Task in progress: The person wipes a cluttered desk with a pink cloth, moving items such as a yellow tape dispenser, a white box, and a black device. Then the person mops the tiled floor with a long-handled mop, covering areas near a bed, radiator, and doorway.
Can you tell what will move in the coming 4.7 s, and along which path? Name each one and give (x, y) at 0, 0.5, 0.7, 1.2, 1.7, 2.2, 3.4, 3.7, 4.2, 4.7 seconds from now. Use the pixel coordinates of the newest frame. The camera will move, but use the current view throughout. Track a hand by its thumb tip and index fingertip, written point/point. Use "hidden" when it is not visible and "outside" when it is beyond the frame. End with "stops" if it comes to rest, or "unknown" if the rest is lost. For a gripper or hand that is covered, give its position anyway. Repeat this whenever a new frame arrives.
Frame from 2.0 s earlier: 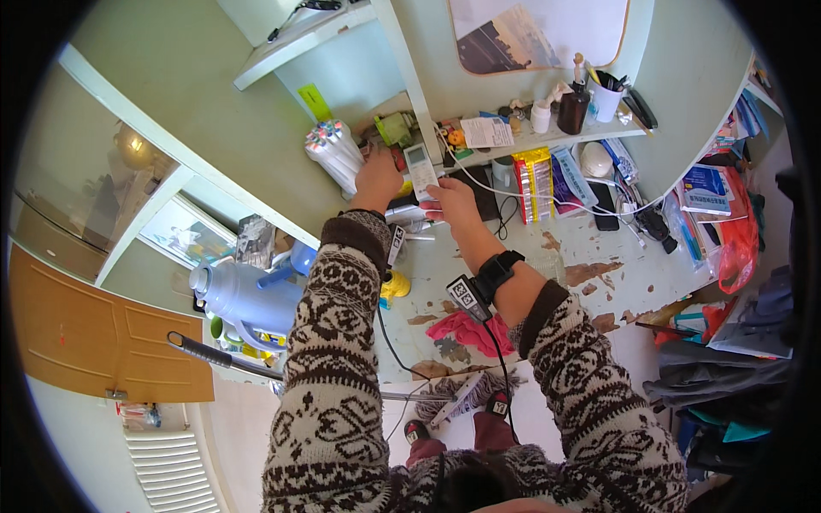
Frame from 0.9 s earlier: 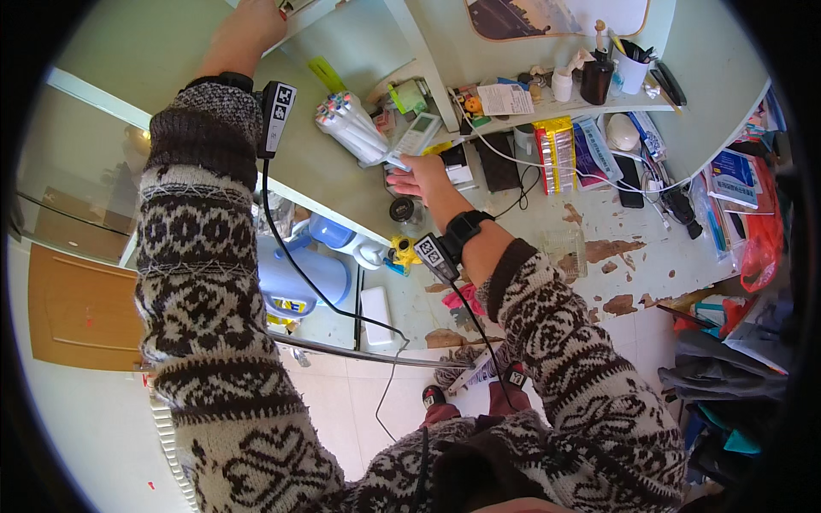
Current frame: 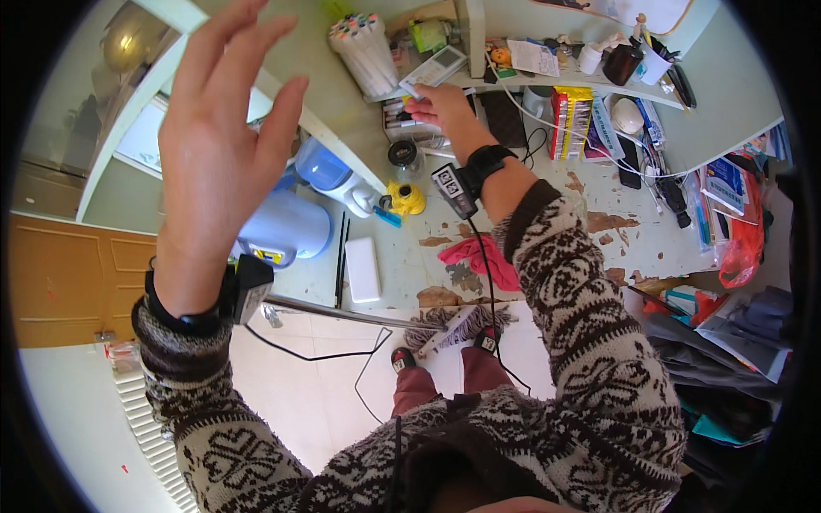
white remote control: (432, 71) (420, 82) (424, 75) hidden hidden hidden (435, 78) stops
pink cloth: (481, 259) (481, 259) (481, 259) (473, 255) (446, 258) (598, 261) (400, 281) (407, 262) (407, 268) (414, 272)
flat white box: (363, 269) (363, 269) (363, 269) (363, 269) (377, 250) (453, 250) (451, 223) stops
pair of black chopsticks: (341, 260) (341, 260) (341, 260) (341, 260) (341, 260) (341, 260) (365, 238) (371, 240) (367, 229) (365, 226)
left hand: (287, 73)/(292, 18) (262, 275)/(252, 247) (275, 299)/(265, 275) (343, 334)/(339, 319) (396, 266)/(376, 242) (460, 274)/(455, 245) (366, 253)/(357, 247) (367, 255)/(360, 252) (364, 252)/(357, 248) (368, 244)/(363, 242)
right hand: (414, 85)/(414, 95) (439, 87)/(445, 94) (448, 73)/(454, 80) (497, 260)/(487, 238) (450, 261)/(440, 243) (628, 249)/(635, 241) (404, 292)/(391, 276) (408, 267)/(401, 248) (413, 289)/(402, 268) (420, 295)/(408, 273)

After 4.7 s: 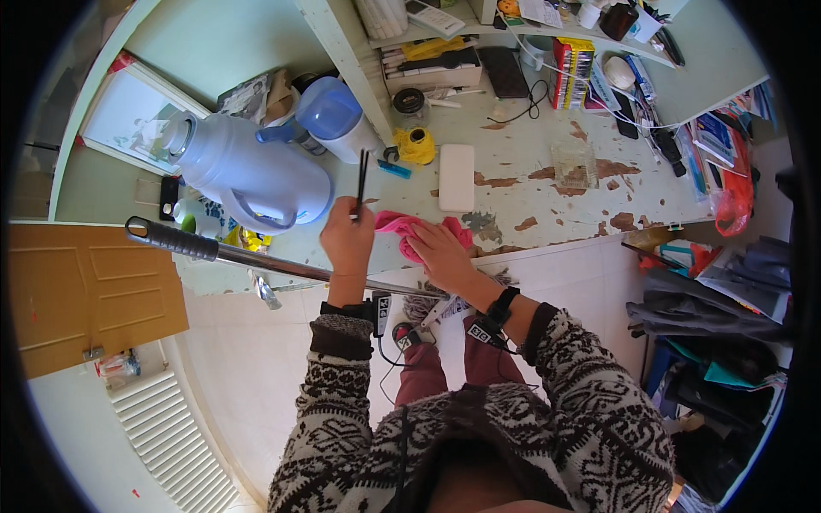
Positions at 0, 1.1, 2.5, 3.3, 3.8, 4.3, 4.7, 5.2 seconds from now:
pink cloth: (423, 233) (426, 303) (338, 244) (360, 226) (304, 240) (386, 230) (364, 226) (280, 299)
pair of black chopsticks: (361, 187) (432, 192) stops
long-handled string mop: (282, 265) (282, 265) (253, 355) (271, 365) (265, 383) (275, 376) (270, 388) (268, 408)
left hand: (366, 208)/(359, 206) (393, 285)/(395, 267) (279, 343)/(272, 322) (292, 361)/(291, 345) (290, 376)/(291, 363) (292, 377)/(293, 366) (287, 387)/(287, 379) (285, 401)/(284, 393)
right hand: (426, 262)/(411, 238) (427, 295)/(416, 284) (328, 268)/(315, 241) (364, 251)/(352, 233) (303, 267)/(290, 254) (390, 234)/(378, 213) (369, 233)/(363, 216) (267, 298)/(261, 284)

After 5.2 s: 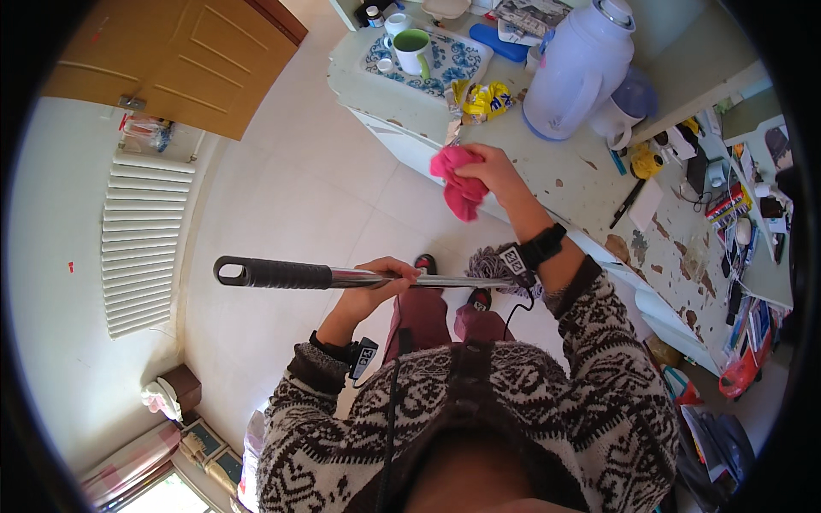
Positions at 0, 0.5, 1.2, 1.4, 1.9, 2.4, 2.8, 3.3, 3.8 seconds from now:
pink cloth: (459, 180) (402, 113) (408, 122) (352, 100) (362, 45) (309, 20) (361, 36) (341, 14) (341, 14)
long-handled string mop: (372, 278) (351, 237) (357, 201) (352, 197) (348, 196) (337, 192) (348, 189) (548, 251) (532, 381)
left hand: (407, 282)/(412, 274) (380, 245)/(386, 236) (372, 205)/(380, 201) (370, 201)/(376, 198) (366, 203)/(372, 196) (359, 197)/(366, 193) (369, 204)/(378, 195) (508, 236)/(524, 230) (532, 328)/(532, 325)
right hand: (457, 169)/(453, 153) (380, 119)/(385, 105) (405, 129)/(408, 111) (347, 91)/(348, 85) (351, 62)/(356, 58) (307, 9)/(314, 9) (326, 57)/(338, 53) (513, 251)/(543, 241) outside

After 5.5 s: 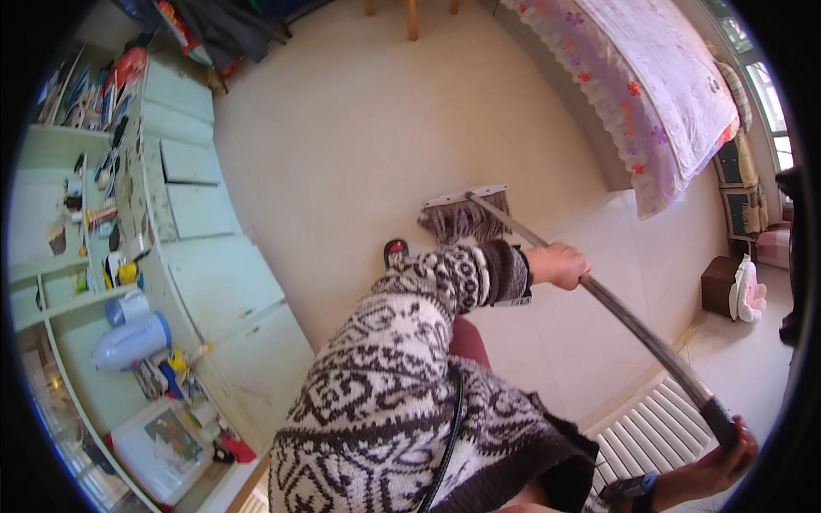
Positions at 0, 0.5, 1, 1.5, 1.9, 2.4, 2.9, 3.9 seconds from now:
long-handled string mop: (590, 283) (520, 251) (405, 125) (316, 172) (381, 260) (387, 232) (396, 220) (571, 289)
left hand: (569, 278)/(574, 276) (516, 254)/(515, 249) (411, 128)/(409, 126) (326, 179)/(321, 179) (386, 276)/(381, 282) (387, 261)/(380, 255) (385, 225)/(380, 214) (573, 293)/(573, 292)
right hand: (735, 433)/(734, 429) (603, 404)/(617, 396) (540, 183)/(539, 167) (430, 105)/(417, 100) (433, 171)/(425, 173) (429, 133)/(423, 135) (538, 228)/(540, 218) (702, 318)/(703, 316)

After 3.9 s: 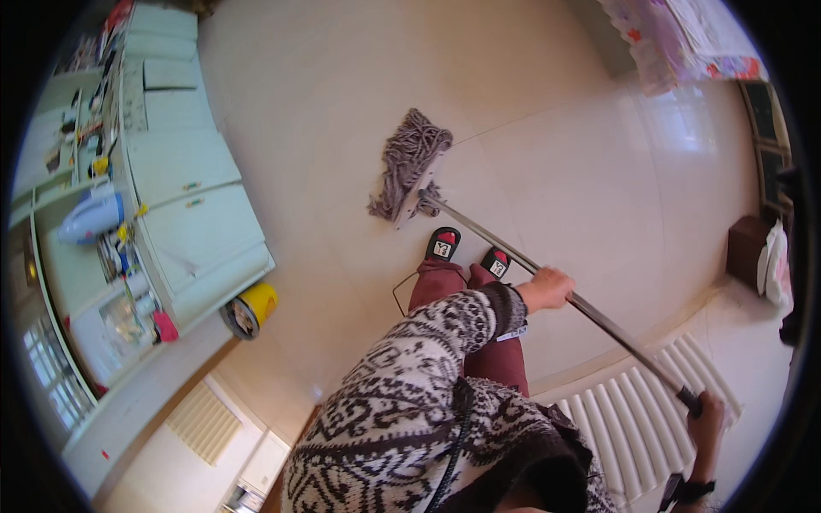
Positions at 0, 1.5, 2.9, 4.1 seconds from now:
long-handled string mop: (558, 290) (637, 356) (572, 104) hidden
left hand: (560, 297)/(561, 295) (625, 367)/(626, 357) (537, 100)/(534, 92) (772, 190)/(775, 182)
right hand: (697, 409)/(699, 408) (634, 512)/(641, 509) (632, 218)/(634, 213) unknown

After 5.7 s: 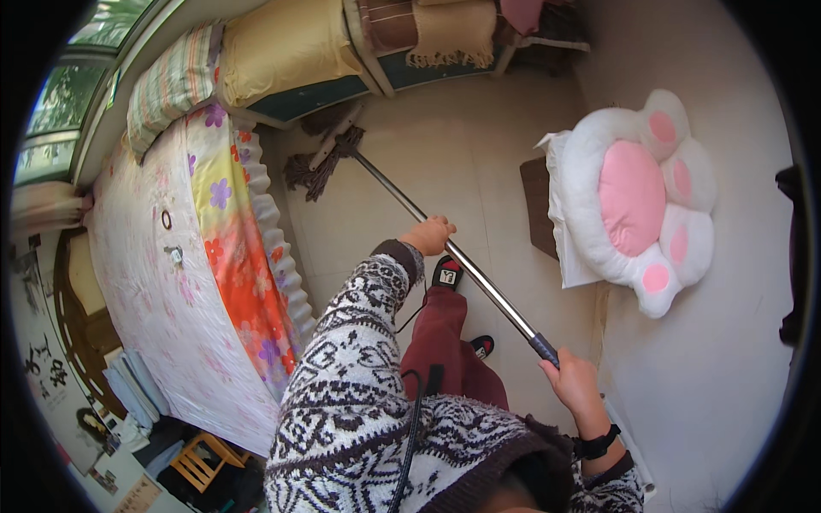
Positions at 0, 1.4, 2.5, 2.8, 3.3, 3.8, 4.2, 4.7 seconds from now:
long-handled string mop: (449, 245) (578, 288) (611, 211) (611, 233) (639, 209) (670, 244) (580, 196) (456, 140)
left hand: (440, 242)/(452, 231) (551, 266)/(563, 258) (586, 194)/(585, 190) (580, 217)/(577, 211) (603, 243)/(592, 231) (644, 263)/(639, 259) (563, 209)/(566, 205) (442, 139)/(449, 133)
right hand: (543, 366)/(561, 365) (603, 454)/(617, 434) unknown

